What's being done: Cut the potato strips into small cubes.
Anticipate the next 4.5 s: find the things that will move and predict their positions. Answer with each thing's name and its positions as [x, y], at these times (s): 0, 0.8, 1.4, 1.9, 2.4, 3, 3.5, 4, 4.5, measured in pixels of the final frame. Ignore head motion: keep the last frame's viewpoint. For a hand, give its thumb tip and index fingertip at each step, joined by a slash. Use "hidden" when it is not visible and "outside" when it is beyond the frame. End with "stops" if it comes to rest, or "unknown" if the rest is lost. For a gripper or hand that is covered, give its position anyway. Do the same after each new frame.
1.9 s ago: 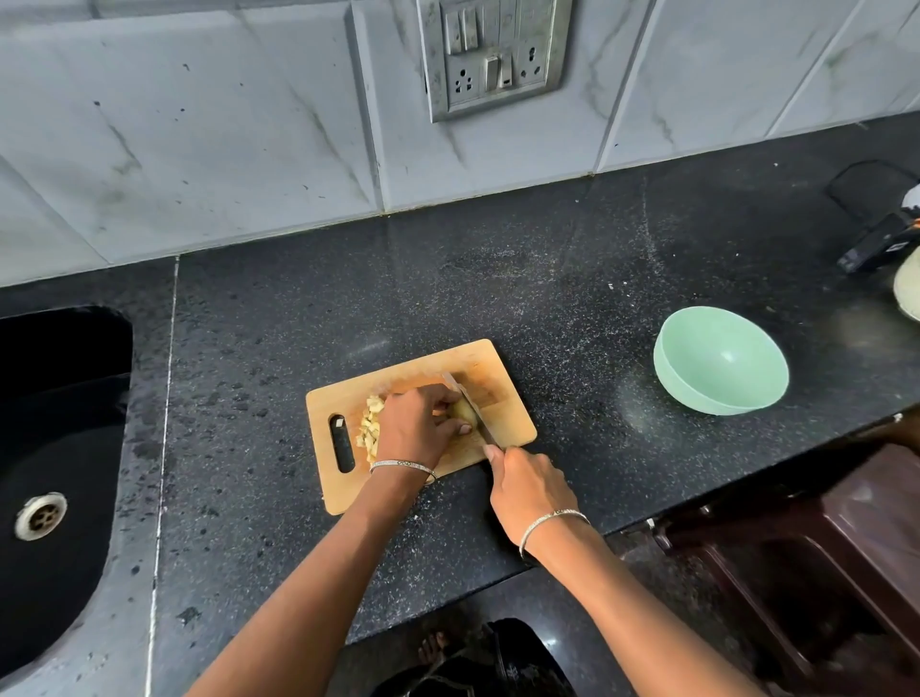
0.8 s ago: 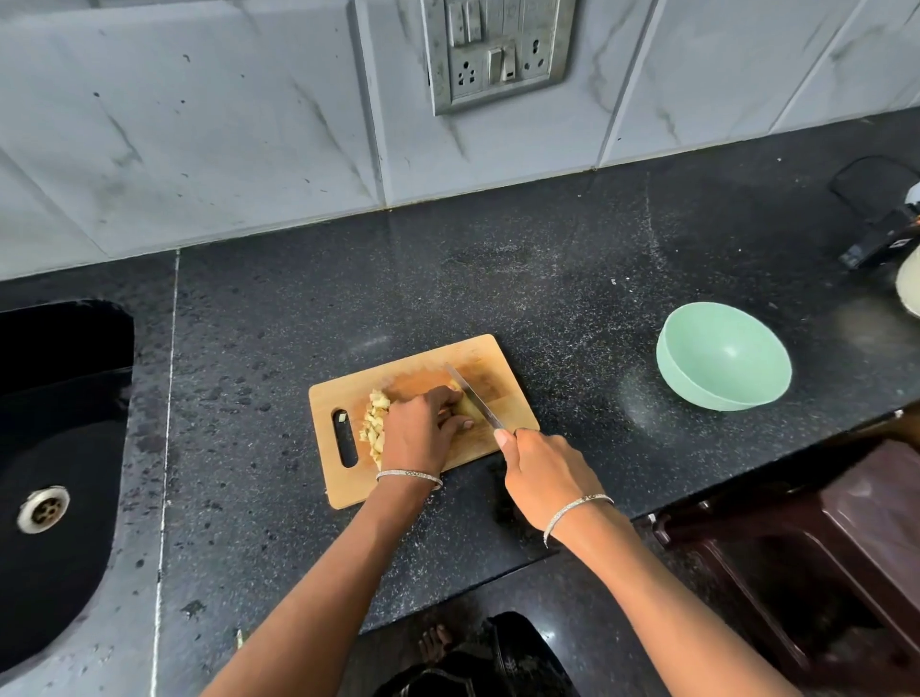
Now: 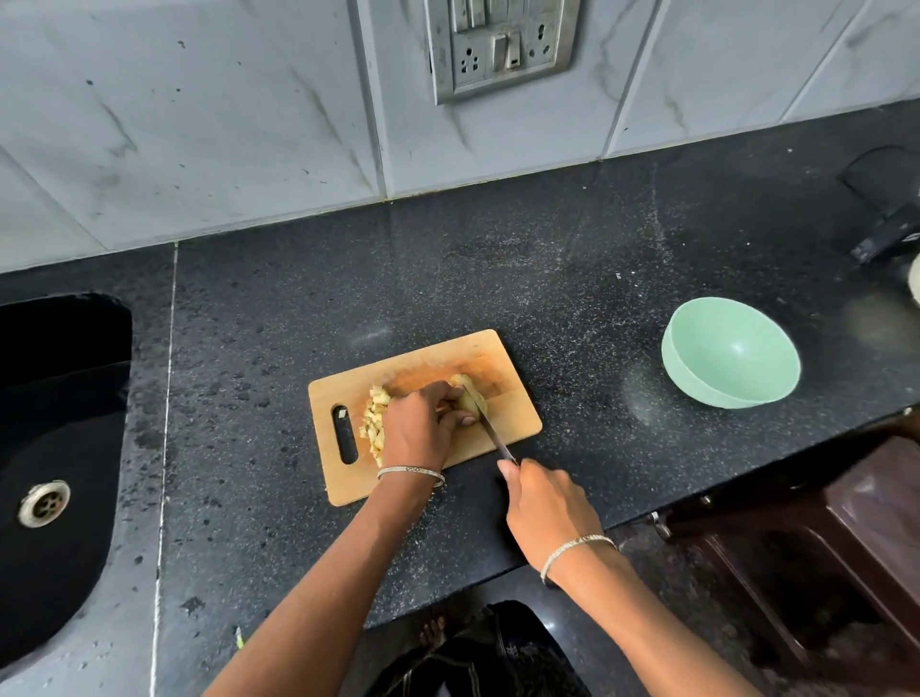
kitchen knife: [493, 435] [486, 412] [477, 420] [487, 423] [484, 424] [478, 426] [526, 439] [540, 402] [499, 417]
left hand: [470, 414]/[458, 392] [470, 410]/[457, 392] [461, 412]/[457, 397] [464, 414]/[457, 403] [465, 417]/[458, 401] [456, 410]/[456, 399] [460, 415]/[453, 395] [459, 399]/[487, 382] [465, 404]/[437, 367]
right hand: [504, 456]/[516, 479] [503, 430]/[515, 456] [482, 436]/[498, 455] [504, 446]/[515, 473] [492, 444]/[511, 454] [483, 443]/[501, 454] [546, 460]/[561, 502] [553, 419]/[554, 454] [510, 435]/[511, 467]

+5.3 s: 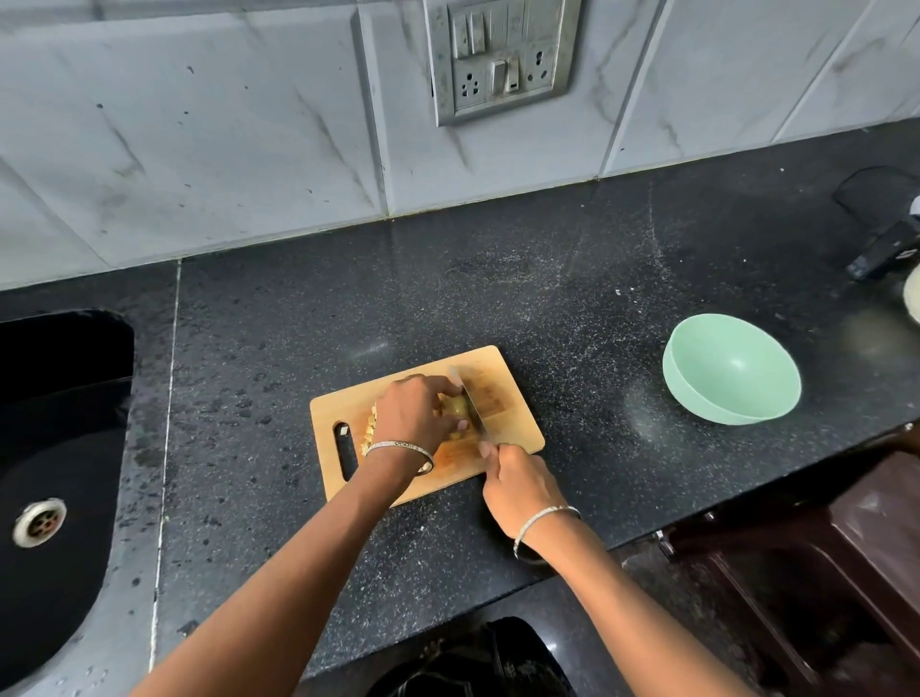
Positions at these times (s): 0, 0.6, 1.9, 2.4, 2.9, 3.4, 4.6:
kitchen knife: [479, 425] [487, 455] [495, 436] [483, 429] [486, 443] [539, 441] [484, 444]
left hand: [467, 420]/[460, 389] [468, 414]/[459, 390] [468, 420]/[465, 390] [469, 417]/[464, 393] [462, 422]/[484, 398] [471, 430]/[483, 402] [465, 425]/[474, 386]
right hand: [486, 442]/[492, 469] [497, 477]/[506, 503] [509, 454]/[509, 488] [489, 443]/[498, 464] [497, 457]/[507, 476] [562, 457]/[571, 498] [488, 456]/[500, 473]

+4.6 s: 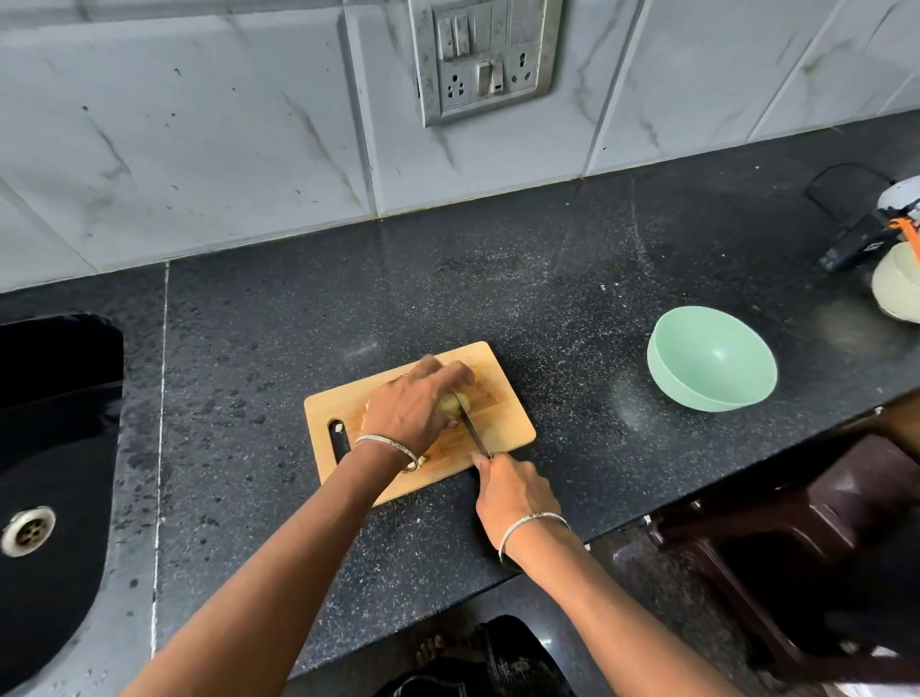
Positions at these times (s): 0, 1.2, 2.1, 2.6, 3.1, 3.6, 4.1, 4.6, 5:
kitchen knife: [476, 437] [480, 432] [471, 440] [488, 462] [498, 436] [473, 435] [463, 434] [466, 441] [497, 477]
left hand: [457, 419]/[466, 381] [445, 415]/[444, 395] [454, 412]/[461, 381] [442, 412]/[467, 409] [450, 425]/[455, 382] [445, 421]/[426, 382] [446, 422]/[422, 381] [440, 411]/[463, 410] [446, 415]/[464, 418]
right hand: [481, 449]/[492, 465] [493, 449]/[504, 478] [478, 452]/[490, 468] [495, 483]/[507, 504] [519, 453]/[534, 488] [484, 456]/[499, 472] [464, 450]/[477, 465] [466, 450]/[482, 463] [511, 501]/[525, 536]

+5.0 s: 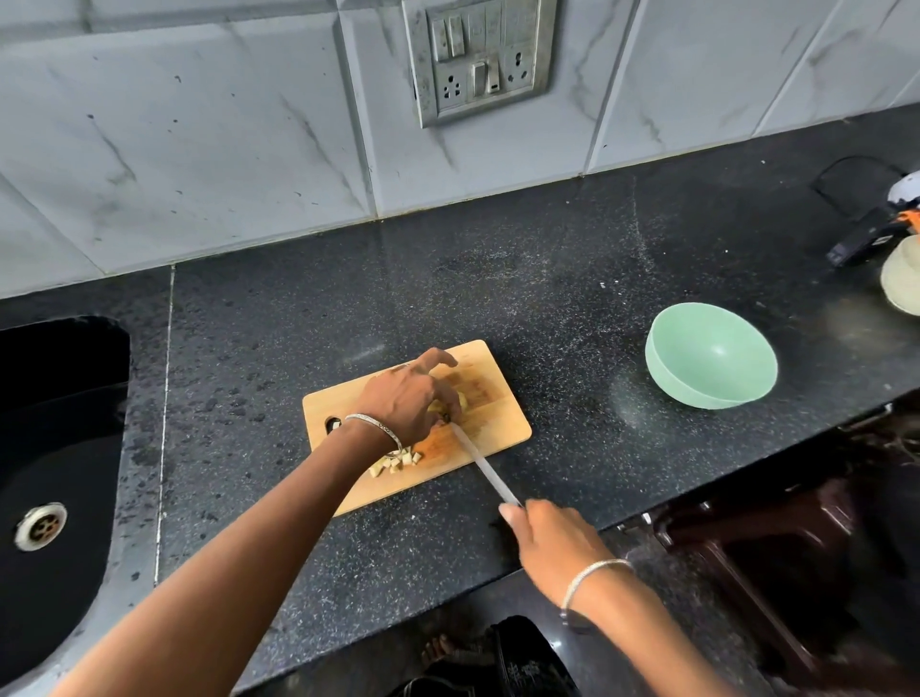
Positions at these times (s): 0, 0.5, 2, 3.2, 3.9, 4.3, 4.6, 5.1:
kitchen knife: [490, 474] [477, 423] [453, 437] [495, 417] [451, 438] [445, 434] [449, 439] [452, 444]
left hand: [441, 413]/[459, 415] [438, 428]/[429, 386] [421, 411]/[453, 402] [432, 430]/[422, 380] [428, 413]/[420, 396] [429, 409]/[420, 400] [429, 412]/[418, 399] [435, 417]/[450, 415]
right hand: [503, 498]/[519, 533] [486, 438]/[495, 472] [454, 452]/[469, 466] [505, 434]/[508, 472] [456, 458]/[468, 475] stops

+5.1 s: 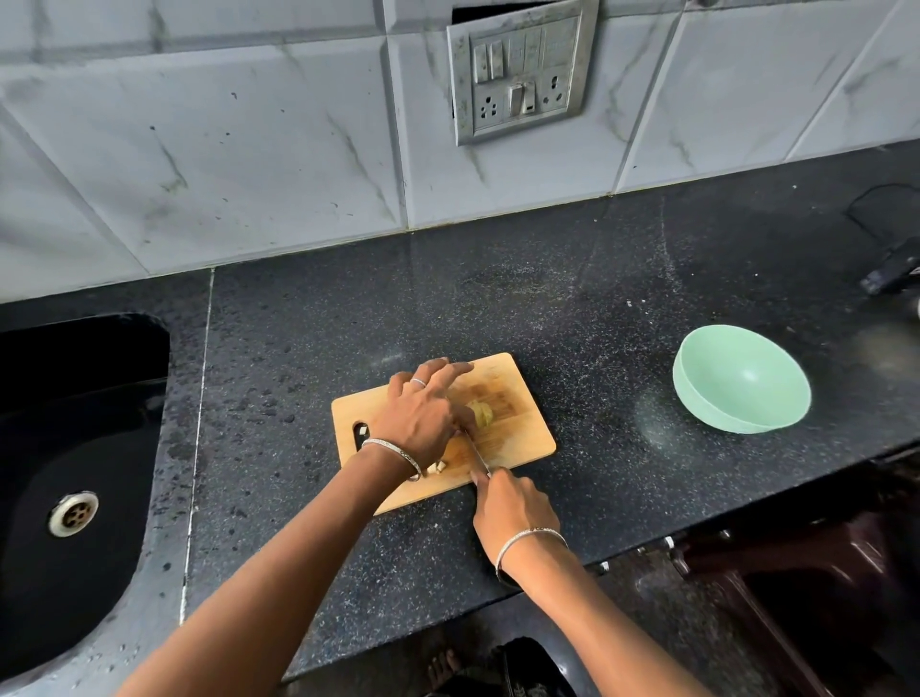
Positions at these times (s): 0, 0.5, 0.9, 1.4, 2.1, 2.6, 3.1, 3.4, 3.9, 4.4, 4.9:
kitchen knife: [477, 454] [527, 487] [535, 431] [494, 439] [513, 438] [519, 434] [498, 441] [491, 435] [487, 431] [511, 441] [495, 446]
bunch of potato strips: [474, 415] [471, 415] [466, 415] [468, 415] [487, 407] stops
left hand: [461, 427]/[476, 426] [462, 437]/[474, 426] [455, 424]/[460, 398] [460, 424]/[445, 403] [483, 416]/[467, 397] [492, 415]/[477, 391] [471, 409]/[463, 399] [469, 406]/[464, 400] [470, 405]/[464, 401] [469, 406]/[465, 397] [457, 402]/[460, 402]
right hand: [478, 464]/[492, 479] [551, 503]/[579, 549] [550, 452]/[561, 496] [505, 461]/[511, 496] [515, 458]/[521, 482] [520, 455]/[527, 483] [501, 459]/[513, 485] [496, 452]/[505, 468] [491, 447]/[501, 464] [518, 466]/[529, 493] [499, 465]/[510, 482]

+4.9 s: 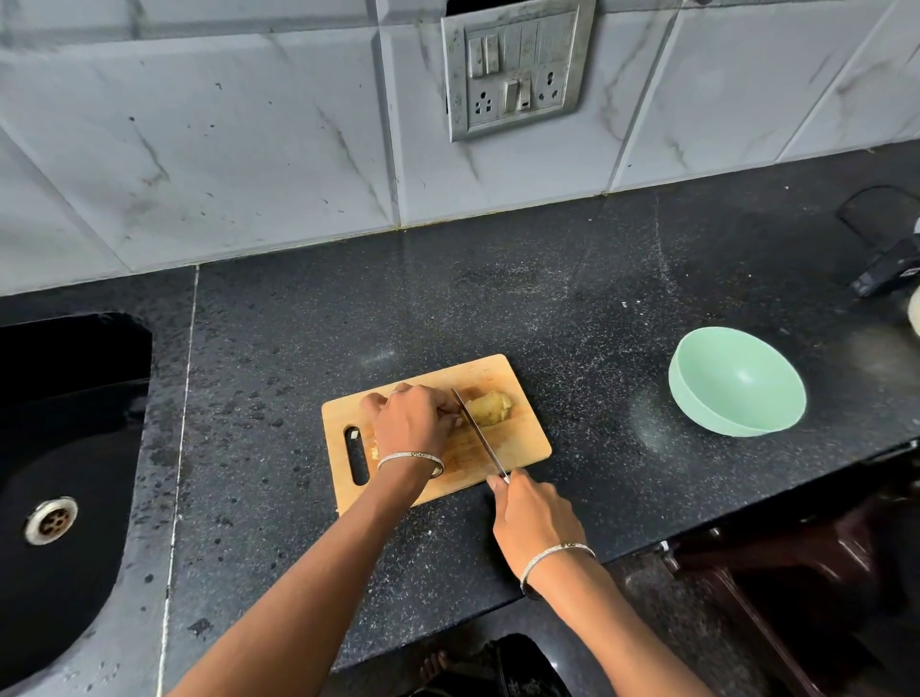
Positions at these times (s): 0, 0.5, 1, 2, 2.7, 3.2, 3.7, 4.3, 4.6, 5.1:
kitchen knife: [490, 451] [484, 449] [495, 463] [488, 452] [473, 449] [489, 440] [488, 450] [471, 453] stops
left hand: [451, 405]/[454, 405] [451, 411]/[453, 411] [446, 413]/[445, 412] [452, 410]/[446, 409] [444, 415]/[439, 422] [435, 407]/[425, 412] [448, 411]/[447, 404] [437, 412]/[438, 409] [435, 414]/[430, 420] [426, 404]/[425, 397]
right hand: [495, 471]/[506, 488] [488, 466]/[498, 482] [503, 483]/[516, 505] [492, 474]/[506, 506] [481, 472]/[491, 483] [490, 459]/[501, 481] [490, 469]/[501, 495] [473, 469]/[481, 494] [470, 472]/[484, 483] [472, 470]/[486, 480]

